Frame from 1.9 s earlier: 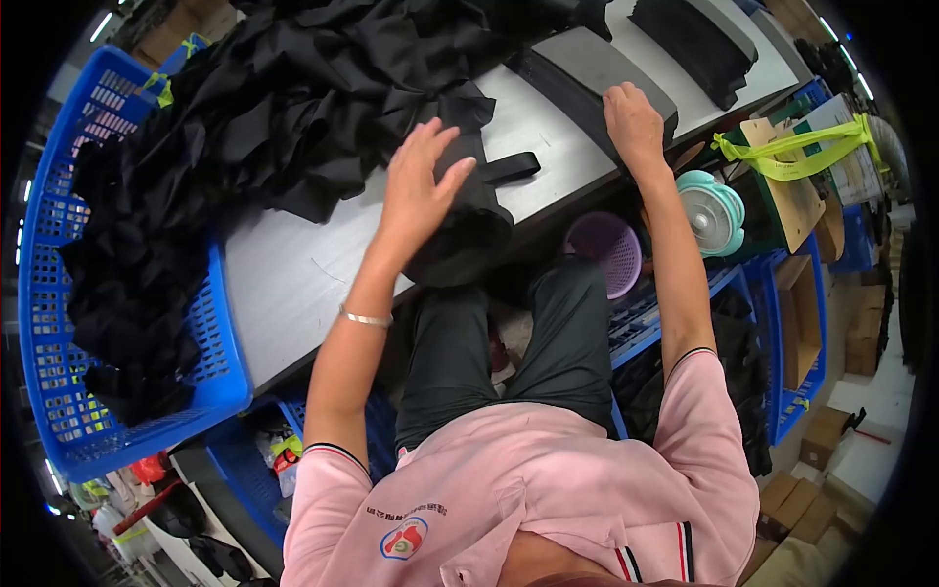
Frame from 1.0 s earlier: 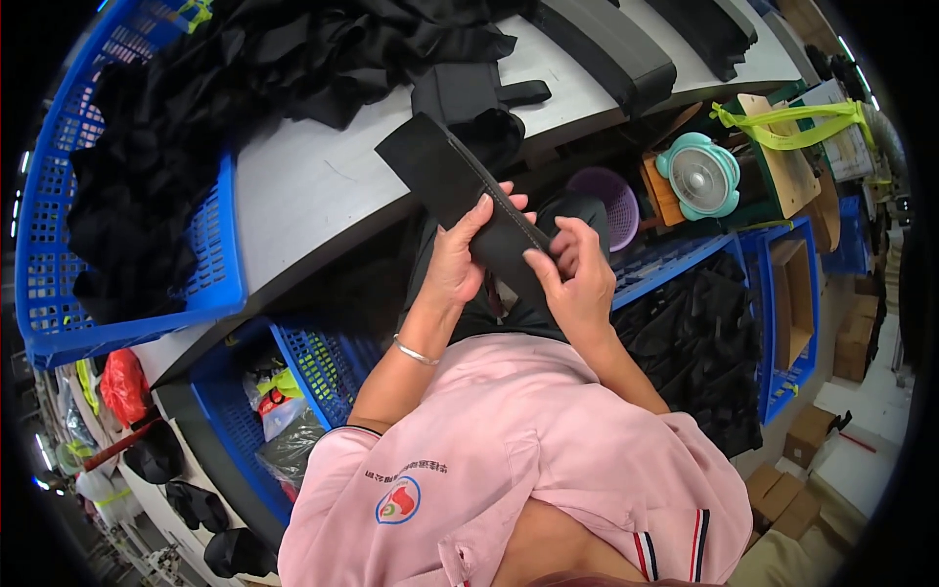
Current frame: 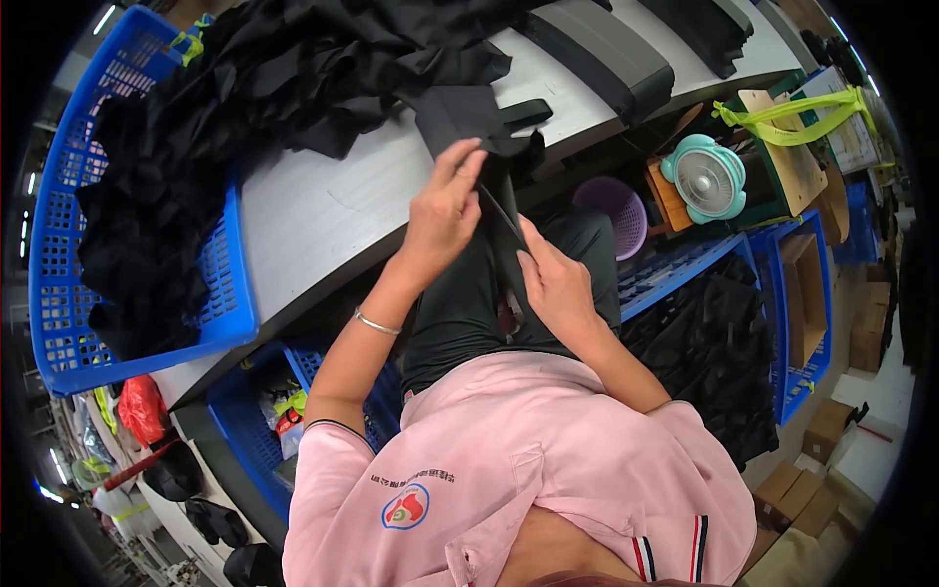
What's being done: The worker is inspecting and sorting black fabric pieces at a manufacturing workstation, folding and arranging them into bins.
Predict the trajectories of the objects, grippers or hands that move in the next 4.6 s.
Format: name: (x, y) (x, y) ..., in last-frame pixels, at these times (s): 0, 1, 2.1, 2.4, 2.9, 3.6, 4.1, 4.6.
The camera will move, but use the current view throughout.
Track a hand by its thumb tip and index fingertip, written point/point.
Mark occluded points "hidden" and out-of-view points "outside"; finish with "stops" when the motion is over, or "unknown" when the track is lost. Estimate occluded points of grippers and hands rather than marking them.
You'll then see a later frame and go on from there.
black fabric pouch with strap loop: (467, 117) (513, 164) (550, 155) (561, 156) (559, 162) (550, 167) (545, 160) (501, 151)
left hand: (470, 193)/(482, 151) (532, 260)/(572, 236) (518, 289)/(532, 290) (542, 294)/(577, 290) (517, 259)/(533, 222) (529, 264)/(542, 221) (513, 260)/(505, 213) (448, 241)/(454, 221)
right hand: (527, 256)/(526, 217) (526, 244)/(526, 238) (581, 176)/(558, 171) (578, 198)/(561, 190) (595, 182)/(571, 170) (585, 193)/(555, 180) (556, 197)/(537, 177) (487, 230)/(481, 212)

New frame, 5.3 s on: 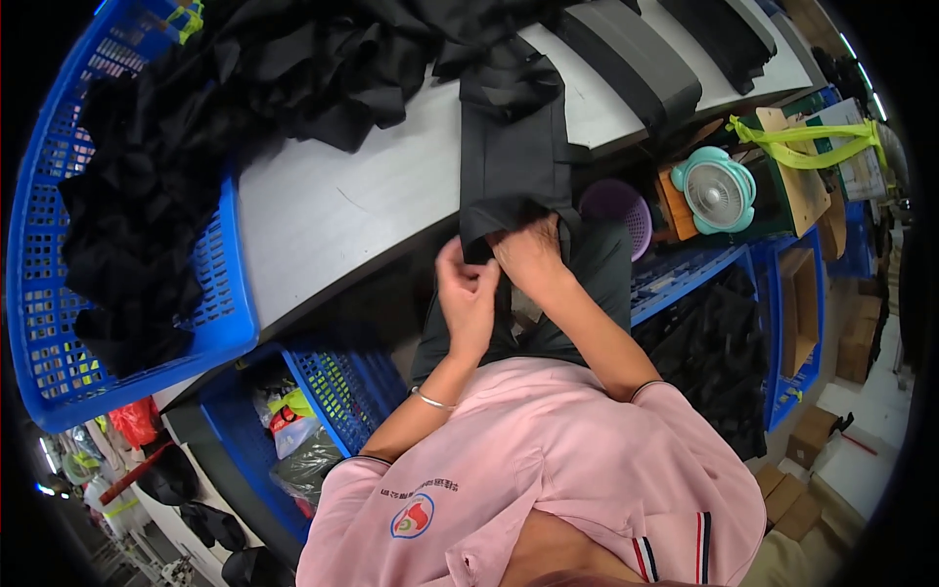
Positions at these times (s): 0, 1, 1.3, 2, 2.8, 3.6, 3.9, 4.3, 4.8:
black fabric pouch with strap loop: (514, 150) (507, 248) (538, 287) (704, 339) hidden hidden hidden hidden hidden
black fabric pouch with strap loop: hidden hidden hidden hidden (490, 43) (480, 147) (525, 159) (545, 152) (538, 141)
left hand: (496, 260)/(487, 250) (469, 248)/(478, 228) (483, 281)/(494, 254) (528, 305)/(525, 279) (500, 305)/(505, 289) (468, 184)/(429, 151) (529, 191)/(518, 178) (611, 297)/(645, 283) (533, 213)/(554, 191)
right hand: (487, 227)/(496, 221) (589, 283)/(589, 273) (568, 295)/(565, 288) (735, 343)/(730, 363) (546, 101)/(541, 91) (519, 185)/(520, 182) (584, 282)/(588, 270) (541, 231)/(545, 214) (563, 218)/(556, 208)

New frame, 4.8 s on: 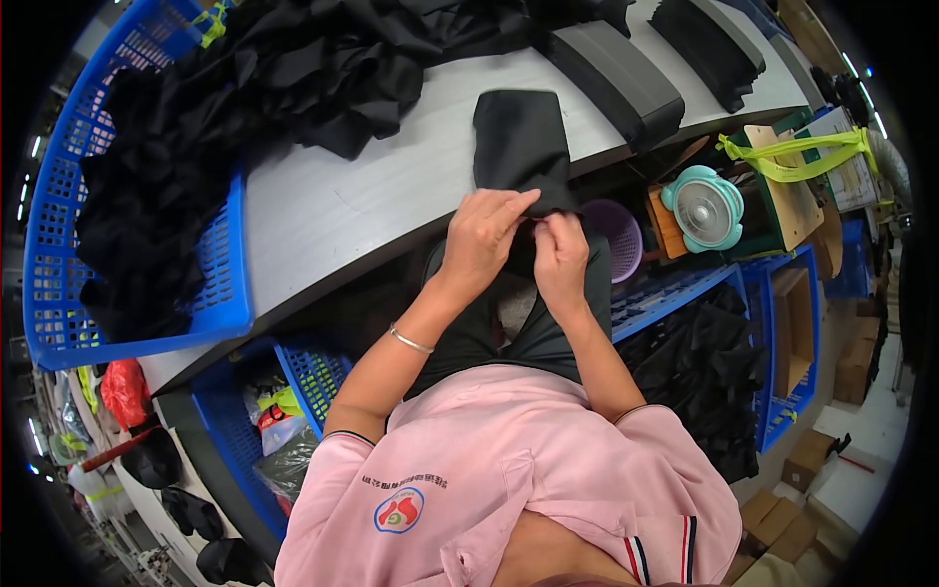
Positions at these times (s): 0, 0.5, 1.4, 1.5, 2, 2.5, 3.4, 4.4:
black fabric pouch with strap loop: (522, 154) (495, 208) (545, 249) (540, 247) (525, 230) (514, 270) (495, 297) (435, 315)
left hand: (513, 218)/(532, 197) (563, 284)/(574, 275) (524, 194)/(538, 190) (518, 193)/(530, 190) (512, 232)/(494, 201) (456, 228)/(489, 224) (485, 318)/(488, 287) (473, 259)/(463, 217)
right hand: (541, 223)/(535, 214) (511, 241)/(506, 229) (530, 250)/(520, 242) (504, 300)/(505, 293) (523, 314)/(531, 305) (568, 219)/(558, 234) (459, 335)/(449, 312) (534, 273)/(518, 278)

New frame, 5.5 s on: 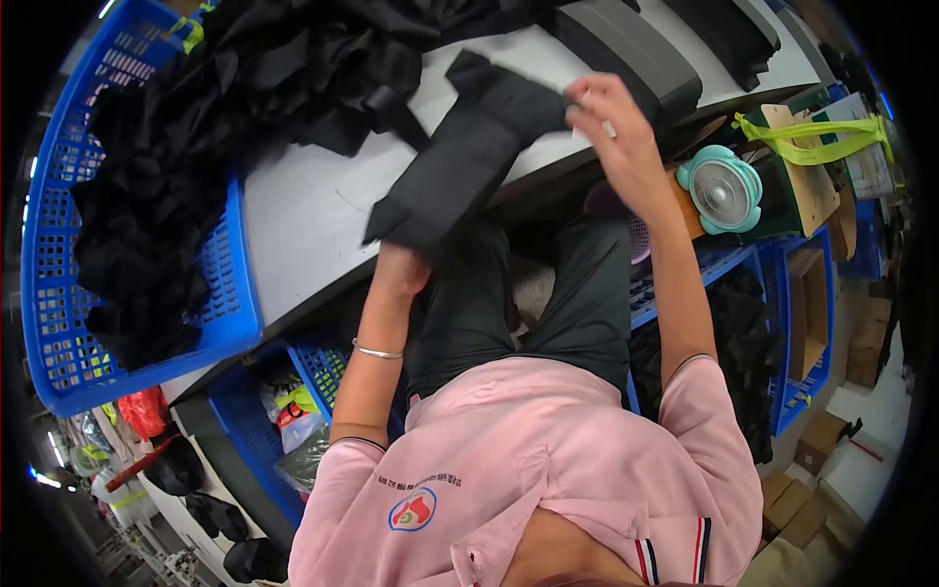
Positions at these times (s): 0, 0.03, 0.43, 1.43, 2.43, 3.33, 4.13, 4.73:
black fabric pouch with strap loop: (465, 154) (479, 136) (489, 114) (463, 119) (498, 95) stops
dark gray rectangular insert sheet: (638, 47) (638, 47) (638, 47) (638, 47) (638, 47) (577, 125) (527, 249) (540, 228)
left hand: (423, 213)/(428, 193) (428, 202)/(432, 186) (418, 159)/(396, 138) (368, 176)/(367, 158) (482, 131)/(471, 100) (538, 237)/(541, 184) (553, 276)/(562, 260) (472, 167)/(464, 136)
right hand: (573, 130)/(576, 121) (580, 98)/(582, 89) (529, 145)/(521, 137) (516, 120)/(528, 129) (638, 74)/(654, 55) (602, 236)/(608, 230) (551, 314)/(568, 271) (566, 267)/(571, 235)

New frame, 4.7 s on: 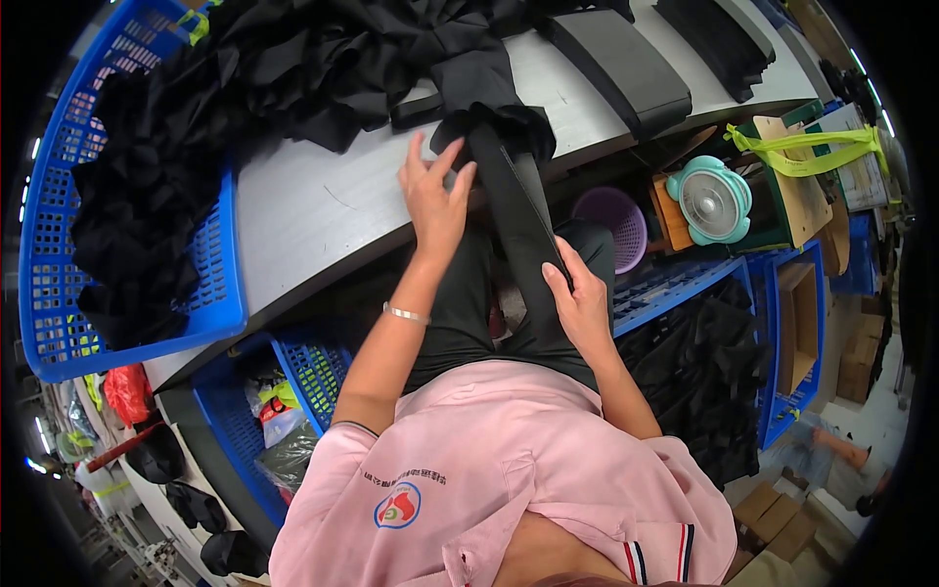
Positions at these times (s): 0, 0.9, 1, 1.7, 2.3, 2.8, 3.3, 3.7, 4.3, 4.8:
black fabric pouch with strap loop: (478, 88) (548, 178) (552, 180) (562, 201) (558, 197) (505, 148) (507, 130) (475, 141) (458, 205) (505, 254)
left hand: (460, 167)/(454, 136) (516, 286)/(494, 210) (520, 290)/(495, 214) (516, 275)/(537, 237) (527, 281)/(539, 234) (439, 232)/(435, 200) (491, 241)/(502, 232) (445, 221)/(429, 188) (434, 217)/(441, 208) (471, 267)/(468, 234)
right hand: (547, 267)/(554, 236) (548, 200)/(546, 176) (558, 194)/(553, 173) (577, 215)/(567, 197) (570, 214)/(558, 195) (518, 203)/(501, 183) (475, 226)/(472, 209) (470, 231)/(476, 231) (472, 308)/(465, 293) (536, 254)/(526, 251)

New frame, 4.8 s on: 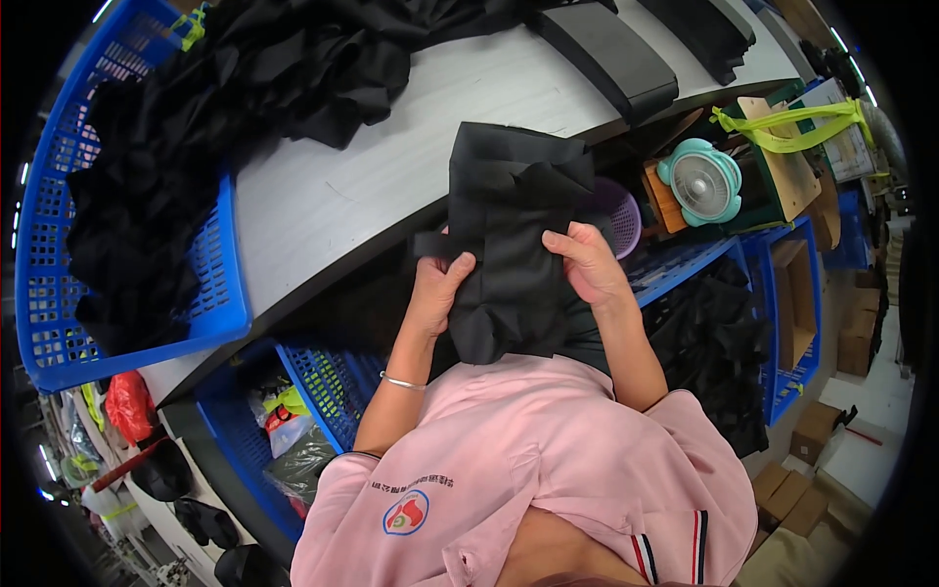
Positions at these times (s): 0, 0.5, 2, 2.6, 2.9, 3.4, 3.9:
black fabric pouch with strap loop: (511, 238) (487, 248) (720, 334) hidden hidden hidden hidden
black fabric pouch: hidden hidden hidden hidden outside (483, 61) (496, 137)
left hand: (477, 254)/(470, 223) (462, 238)/(460, 226) (510, 275)/(514, 256) (489, 280)/(498, 264) (482, 280)/(497, 263) (481, 273)/(492, 253) (476, 160)/(472, 140)
right hand: (540, 237)/(529, 235) (522, 248)/(521, 237) (743, 353)/(742, 356) (641, 202)/(643, 189) (476, 52)/(476, 27) (526, 132)/(522, 103) (526, 217)/(526, 190)

